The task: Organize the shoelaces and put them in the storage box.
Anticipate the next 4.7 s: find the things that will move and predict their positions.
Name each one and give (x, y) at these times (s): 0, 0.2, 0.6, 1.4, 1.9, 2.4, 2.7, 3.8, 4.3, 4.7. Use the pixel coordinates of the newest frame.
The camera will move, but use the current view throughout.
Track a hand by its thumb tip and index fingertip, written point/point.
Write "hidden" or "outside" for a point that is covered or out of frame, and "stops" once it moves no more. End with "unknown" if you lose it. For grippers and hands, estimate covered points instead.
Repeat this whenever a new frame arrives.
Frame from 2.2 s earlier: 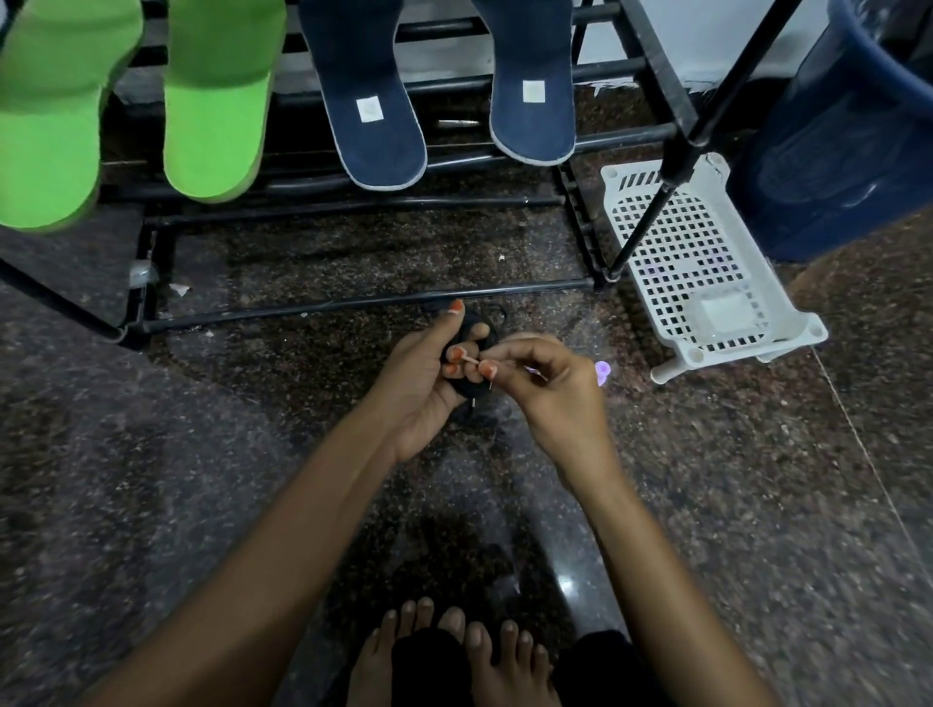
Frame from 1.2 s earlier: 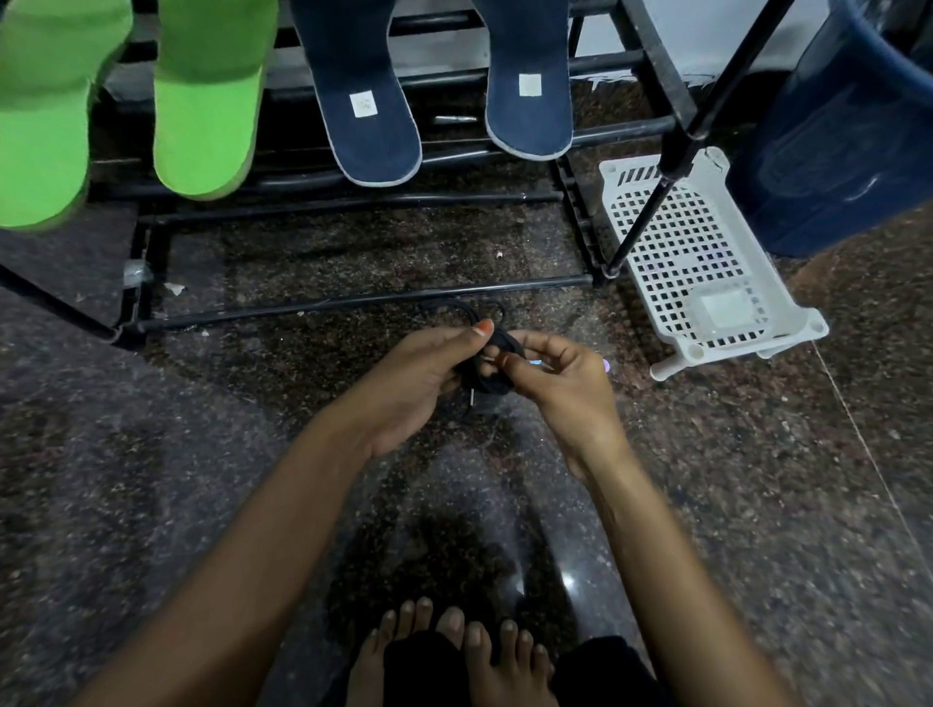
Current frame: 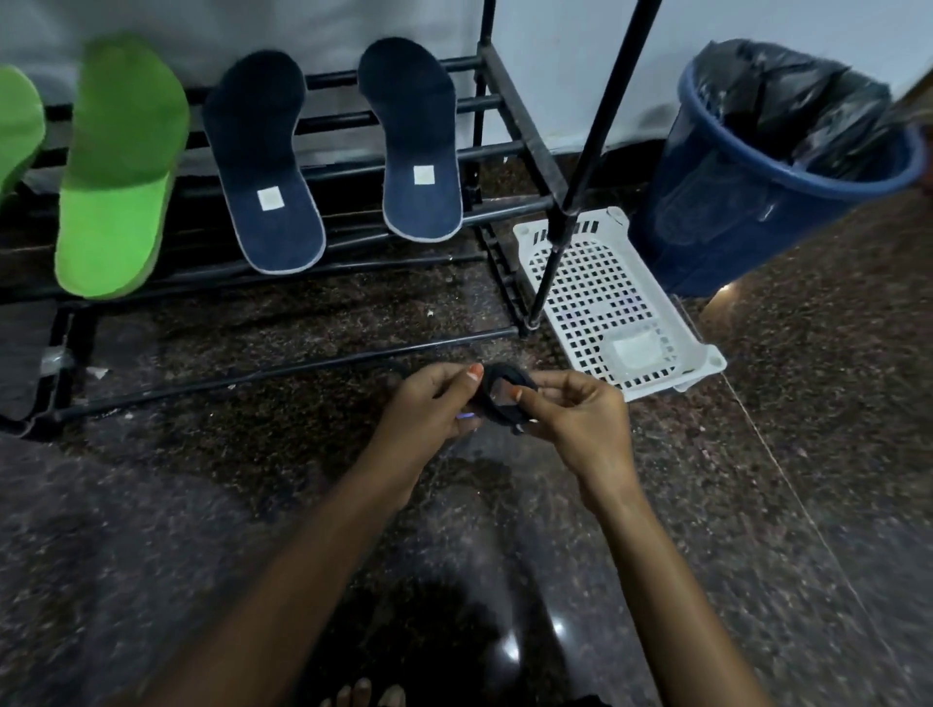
black shoelace: (506, 394) (575, 350) (588, 285) (557, 278) stops
black shoelace: (389, 454) (389, 454) (389, 454) (389, 454) (389, 454) hidden hidden (402, 412) (410, 421) (409, 431)
left hand: (477, 358)/(493, 376) (481, 360)/(495, 363) (483, 383)/(498, 380) (471, 391)/(492, 387) (473, 391)/(494, 387) (468, 384)/(491, 381) (440, 393)/(459, 390) (395, 441)/(393, 435) (396, 434)/(403, 431) (399, 421)/(403, 427)
right hand: (507, 389)/(515, 381) (578, 345)/(596, 349) (595, 289)/(608, 290) (564, 275)/(574, 273) (579, 272)/(583, 276) (601, 303)/(593, 309) (554, 351)/(547, 343) (413, 442)/(399, 428) (419, 444)/(410, 411) (416, 426)/(407, 420)

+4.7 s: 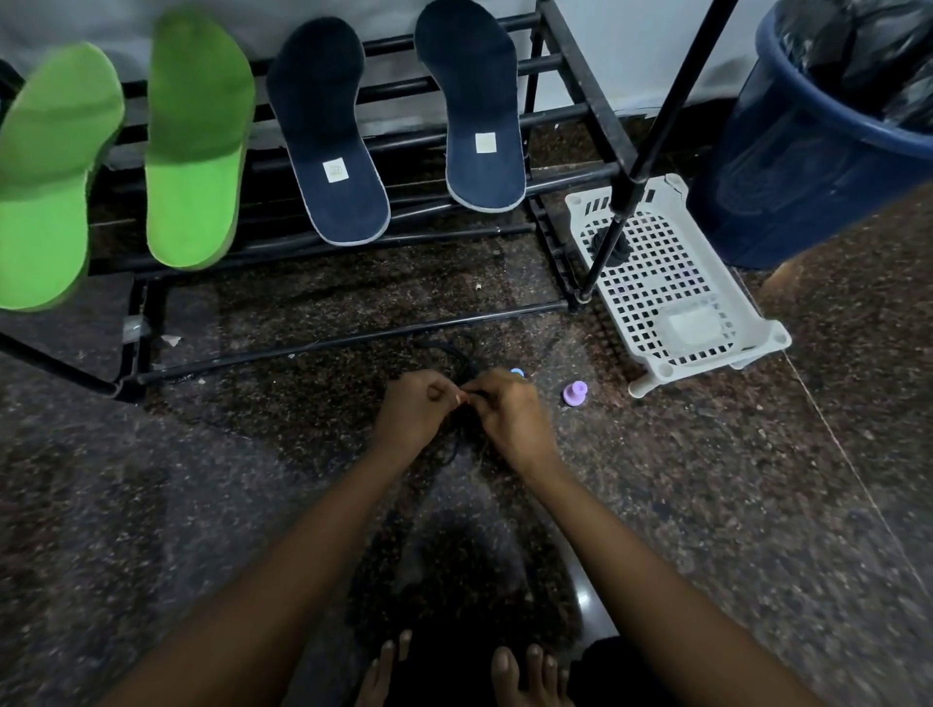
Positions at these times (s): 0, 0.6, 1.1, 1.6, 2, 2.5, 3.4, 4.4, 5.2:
black shoelace: (466, 401) (472, 384) (499, 391) (489, 384) (507, 379) (519, 377) (491, 357) (527, 374) (519, 355)
left hand: (454, 391)/(457, 397) (455, 351)/(471, 366) (482, 318)/(500, 315) (485, 312)/(495, 306) (493, 337)/(498, 334) (517, 354)/(544, 359) (490, 334)/(504, 317) (530, 349)/(555, 351) (513, 323)/(529, 312)
right hand: (470, 397)/(461, 391) (480, 367)/(471, 340) (500, 342)/(483, 334) (480, 372)/(470, 361) (511, 349)/(499, 340) (535, 323)/(528, 312) (491, 384)/(480, 373) (543, 328)/(544, 316) (507, 375)/(498, 374)

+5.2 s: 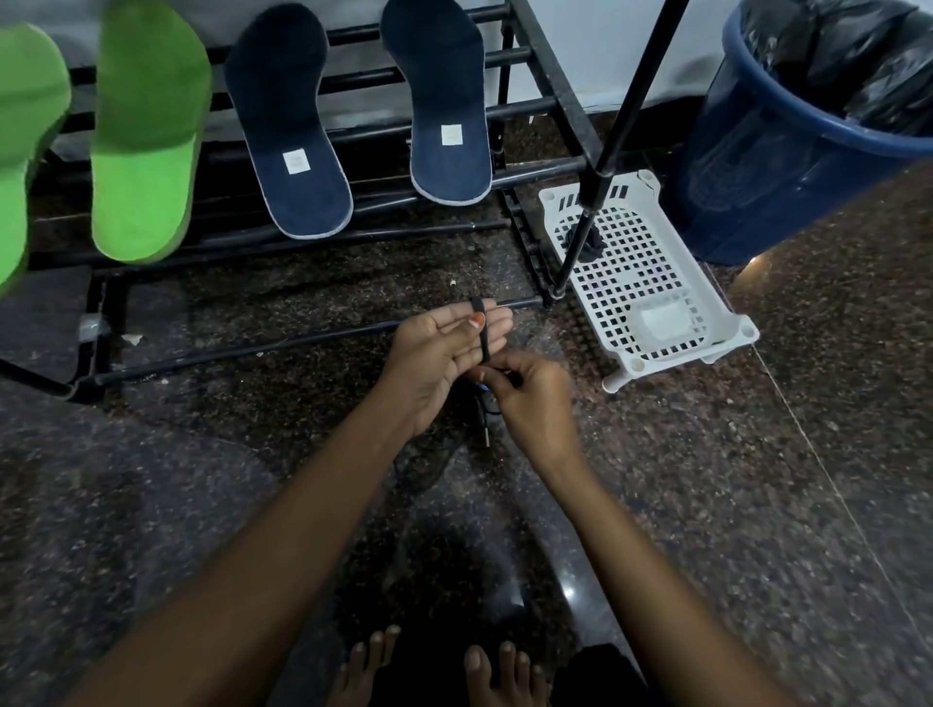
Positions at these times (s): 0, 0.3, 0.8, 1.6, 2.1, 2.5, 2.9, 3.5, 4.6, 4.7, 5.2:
black shoelace: (484, 350) (476, 355) (493, 372) (496, 356) (480, 350) (488, 375) (499, 379) (489, 353) (494, 376) (493, 382) (482, 353)
left hand: (481, 319)/(498, 307) (473, 338)/(483, 321) (497, 356)/(515, 357) (496, 326)/(520, 323) (478, 327)/(491, 314) (491, 354)/(500, 351) (511, 351)/(532, 364) (487, 325)/(509, 318) (504, 349)/(526, 365) (509, 351)/(528, 365) (482, 316)/(505, 321)
right hand: (477, 371)/(468, 370) (479, 377)/(469, 364) (520, 336)/(507, 330) (503, 356)/(489, 372) (487, 377)/(477, 366) (507, 356)/(494, 348) (525, 334)/(518, 323) (491, 373)/(478, 390) (519, 334)/(512, 330) (520, 332)/(511, 325) (489, 359)/(477, 372)

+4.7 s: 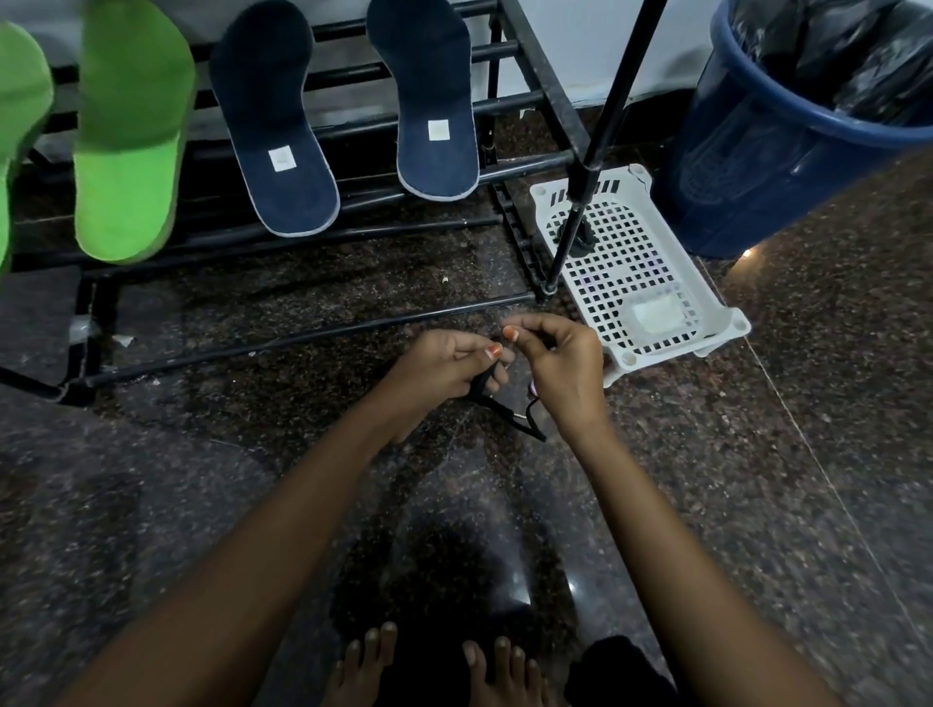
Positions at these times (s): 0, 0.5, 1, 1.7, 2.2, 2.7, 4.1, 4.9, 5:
black shoelace: (484, 378) (472, 348) (464, 343) (473, 375) (480, 377) (474, 359) (471, 373) (472, 340) (464, 334)
left hand: (499, 347)/(518, 360) (471, 312)/(494, 317) (466, 329)/(476, 321) (481, 351)/(501, 370) (497, 359)/(515, 370) (476, 323)/(503, 330) (478, 350)/(503, 364) (479, 333)/(495, 316) (473, 331)/(485, 308)
right hand: (510, 327)/(501, 321) (480, 355)/(467, 369) (468, 374)/(461, 368) (495, 352)/(490, 347) (503, 331)/(503, 323) (492, 338)/(482, 325) (492, 339)/(483, 333) (490, 353)/(480, 344) (484, 363)/(470, 357)

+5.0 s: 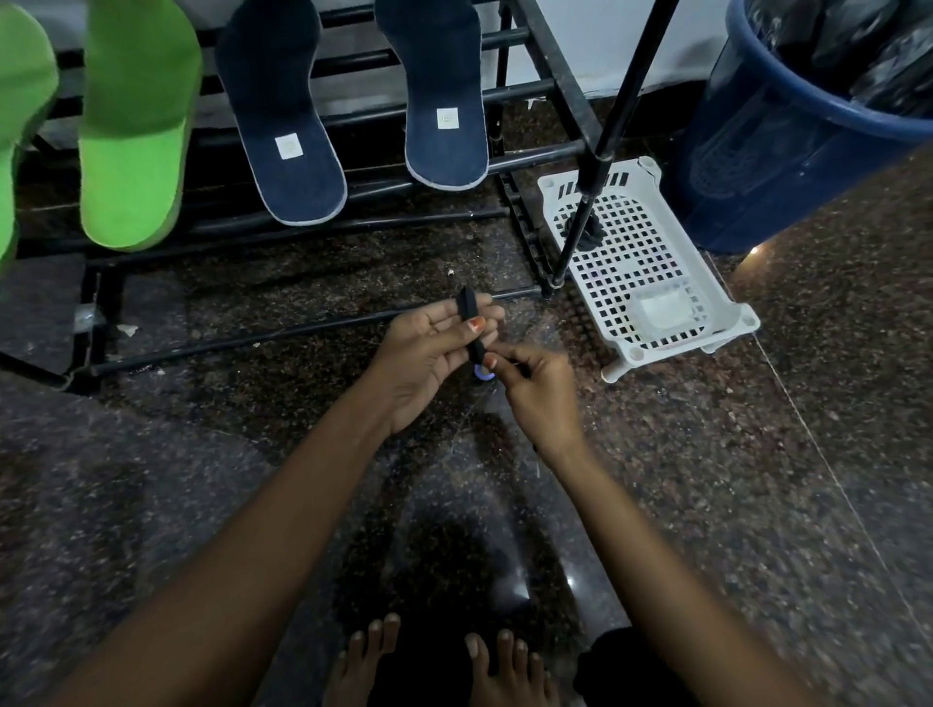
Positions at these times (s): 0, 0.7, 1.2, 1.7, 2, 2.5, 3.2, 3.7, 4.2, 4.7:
black shoelace: (471, 327) (466, 344) (459, 340) (478, 369) (479, 362) (478, 357) (483, 357) (479, 355) (496, 350) (498, 354)
left hand: (480, 323)/(493, 300) (474, 334)/(491, 330) (463, 333)/(472, 326) (487, 342)/(509, 362) (502, 343)/(506, 354) (473, 346)/(482, 347) (493, 345)/(497, 335) (494, 340)/(498, 330) (491, 338)/(499, 329) (487, 335)/(503, 333)
right hand: (490, 356)/(476, 349) (479, 365)/(470, 359) (479, 362)/(469, 354) (497, 343)/(492, 339) (498, 332)/(497, 326) (496, 342)/(489, 314) (505, 342)/(498, 322) (484, 348)/(482, 333) (504, 343)/(500, 326) (499, 345)/(492, 318)

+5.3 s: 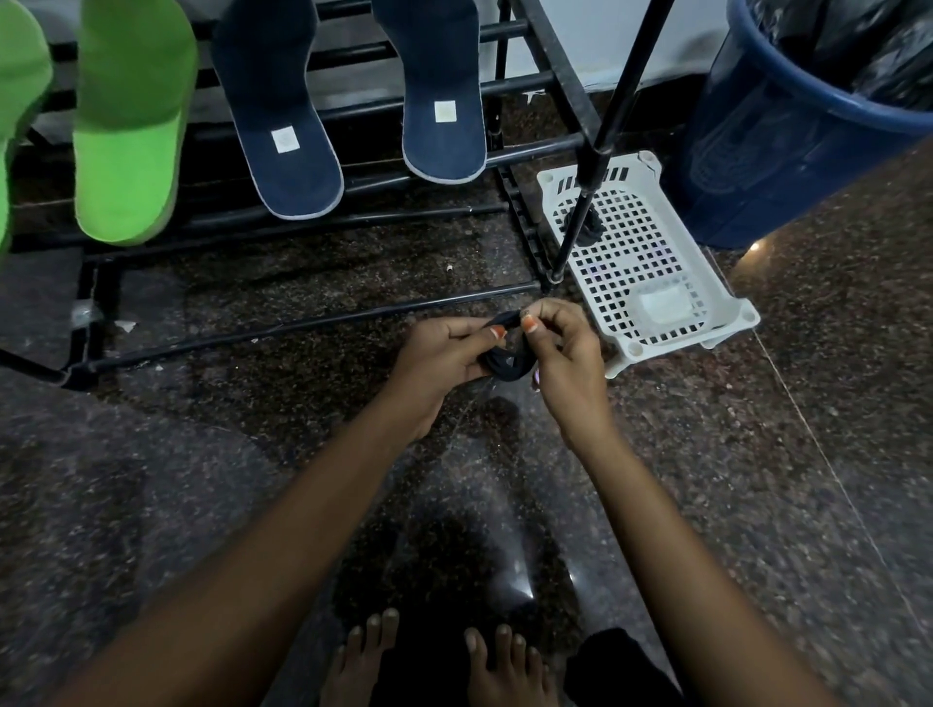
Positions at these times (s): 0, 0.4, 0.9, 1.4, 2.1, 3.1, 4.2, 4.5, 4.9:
black shoelace: (507, 346) (515, 348) (566, 320) (635, 253) (639, 222) (629, 217) stops
left hand: (499, 329)/(510, 331) (508, 337)/(513, 325) (565, 319)/(570, 296) (627, 253)/(618, 242) (622, 276)/(614, 247) (609, 277)/(598, 251) (549, 303)/(551, 277) (468, 359)/(481, 333) (446, 365)/(455, 341)
right hand: (524, 316)/(516, 316) (537, 322)/(540, 317) (585, 310)/(585, 291) (649, 246)/(655, 243) (652, 221)/(662, 219) (645, 216)/(651, 200) (631, 252)/(615, 243) (551, 338)/(540, 327) (490, 374)/(483, 363)

